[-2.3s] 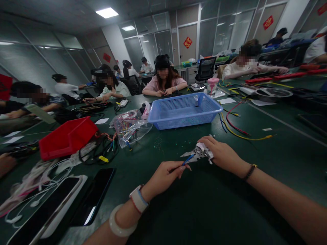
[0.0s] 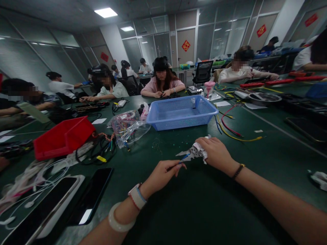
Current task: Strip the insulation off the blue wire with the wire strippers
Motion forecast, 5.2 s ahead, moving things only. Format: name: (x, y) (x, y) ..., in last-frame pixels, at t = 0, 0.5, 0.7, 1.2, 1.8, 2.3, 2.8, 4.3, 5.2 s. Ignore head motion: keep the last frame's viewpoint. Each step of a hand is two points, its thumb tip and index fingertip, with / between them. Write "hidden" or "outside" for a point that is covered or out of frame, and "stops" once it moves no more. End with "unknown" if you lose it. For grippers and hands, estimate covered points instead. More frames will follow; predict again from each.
wire strippers with white-wrapped handles: (197, 151) (197, 151) (196, 151) (197, 150) (194, 149) (191, 150) (191, 149) (196, 148) (194, 151)
blue wire with exposed copper: (184, 158) (184, 158) (184, 157) (186, 160) (184, 160) (182, 159) (182, 158) (194, 158) (192, 160)
left hand: (180, 165)/(185, 167) (180, 165)/(185, 167) (180, 165)/(185, 167) (183, 169)/(190, 170) (185, 166)/(188, 167) (183, 166)/(188, 166) (187, 163)/(189, 165) (200, 162)/(202, 160) (196, 165)/(200, 166)
right hand: (203, 151)/(195, 143) (202, 150)/(197, 142) (202, 151)/(197, 144) (204, 148)/(194, 139) (205, 153)/(193, 138) (202, 156)/(191, 143) (201, 154)/(192, 142) (203, 153)/(194, 136) (206, 156)/(192, 141)

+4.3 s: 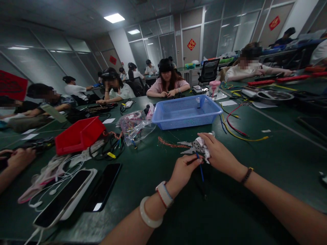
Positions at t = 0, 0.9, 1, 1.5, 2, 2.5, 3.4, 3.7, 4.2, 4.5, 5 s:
wire strippers with white-wrapped handles: (199, 146) (198, 150) (197, 150) (197, 151) (196, 152) (196, 152) (196, 151) (196, 152) (196, 152) (196, 151) (194, 149)
blue wire with exposed copper: (197, 156) (195, 158) (195, 158) (195, 160) (194, 160) (193, 161) (194, 162) (193, 162) (193, 161) (193, 162) (190, 158)
left hand: (203, 160)/(205, 159) (199, 163)/(203, 164) (199, 162)/(202, 164) (198, 161)/(200, 165) (198, 160)/(200, 161) (198, 160)/(201, 160) (200, 158)/(200, 160) (199, 158)/(200, 161) (198, 157)/(200, 161) (198, 157)/(199, 162) (198, 157)/(196, 160)
right hand: (207, 152)/(198, 135) (209, 155)/(196, 140) (207, 154)/(197, 141) (207, 151)/(200, 143) (208, 153)/(200, 145) (206, 151)/(203, 148) (203, 152)/(199, 147) (201, 153)/(199, 148) (202, 150)/(199, 148) (203, 148)/(199, 146) (202, 151)/(196, 144)

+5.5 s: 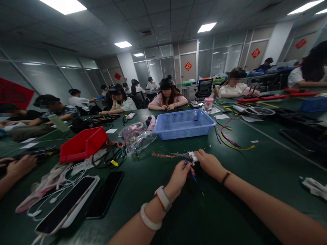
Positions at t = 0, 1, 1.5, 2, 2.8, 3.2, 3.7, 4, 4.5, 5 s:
wire strippers with white-wrapped handles: (192, 157) (200, 150) (201, 149) (198, 152) (197, 155) (196, 156) (196, 156) (195, 155) (194, 157) (194, 158)
blue wire with exposed copper: (186, 163) (192, 162) (191, 158) (185, 160) stops
left hand: (193, 163)/(193, 165) (193, 167)/(198, 169) (189, 164)/(194, 165) (186, 163)/(190, 165) (184, 165)/(188, 167) (183, 165)/(187, 167) (185, 166)/(188, 169) stops
right hand: (201, 158)/(195, 156) (210, 152)/(200, 141) (211, 152)/(202, 141) (208, 153)/(199, 142) (208, 160)/(199, 146) (210, 161)/(197, 145) (210, 162)/(197, 146) (208, 162)/(196, 145) (208, 164)/(195, 149) (206, 164)/(194, 152)

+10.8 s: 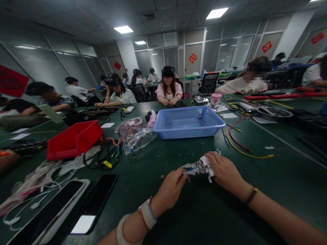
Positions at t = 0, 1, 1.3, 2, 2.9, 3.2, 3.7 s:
wire strippers with white-wrapped handles: (202, 166) (205, 168) (209, 168) (212, 158) (205, 173) (203, 173) (201, 171)
blue wire with exposed copper: (189, 170) (195, 176) (200, 176) (197, 174) (200, 180) (200, 180) (196, 177)
left hand: (186, 175)/(189, 182) (190, 179)/(191, 185) (190, 178)/(194, 181) (190, 176)/(194, 171) (189, 176)/(193, 178) (185, 176)/(192, 175) (182, 174)/(190, 174)
right hand: (213, 166)/(205, 156) (212, 167)/(202, 154) (217, 164)/(204, 152) (219, 161)/(208, 149) (215, 172)/(197, 158) (212, 174)/(195, 156) (213, 172)/(197, 156)

